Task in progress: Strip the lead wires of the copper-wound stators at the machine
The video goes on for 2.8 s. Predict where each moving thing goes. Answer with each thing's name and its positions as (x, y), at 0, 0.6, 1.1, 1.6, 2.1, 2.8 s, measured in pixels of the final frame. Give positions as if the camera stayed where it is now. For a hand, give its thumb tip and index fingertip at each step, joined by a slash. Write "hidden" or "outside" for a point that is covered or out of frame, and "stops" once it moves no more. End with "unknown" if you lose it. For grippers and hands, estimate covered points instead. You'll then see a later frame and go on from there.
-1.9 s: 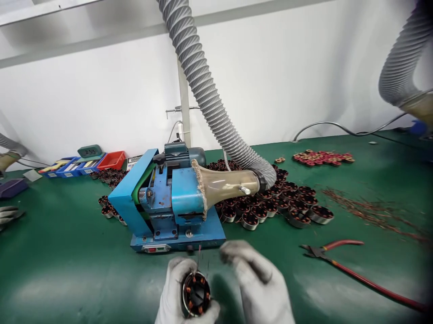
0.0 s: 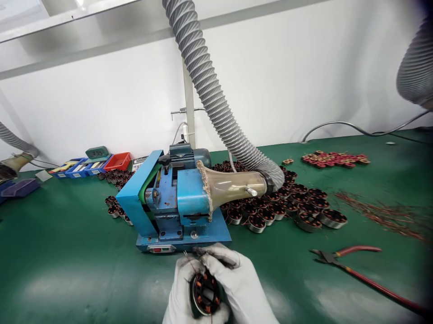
copper-wound stator: (206, 293) (197, 244) (198, 235) (197, 273) (204, 291) (199, 269)
left hand: (210, 300)/(202, 267) (201, 250)/(193, 229) (204, 243)/(196, 225) (211, 282)/(196, 250) (224, 300)/(203, 261) (207, 274)/(195, 245)
right hand: (201, 258)/(199, 254) (197, 234)/(192, 229) (202, 227)/(195, 224) (214, 252)/(209, 244) (227, 251)/(225, 259) (207, 238)/(205, 233)

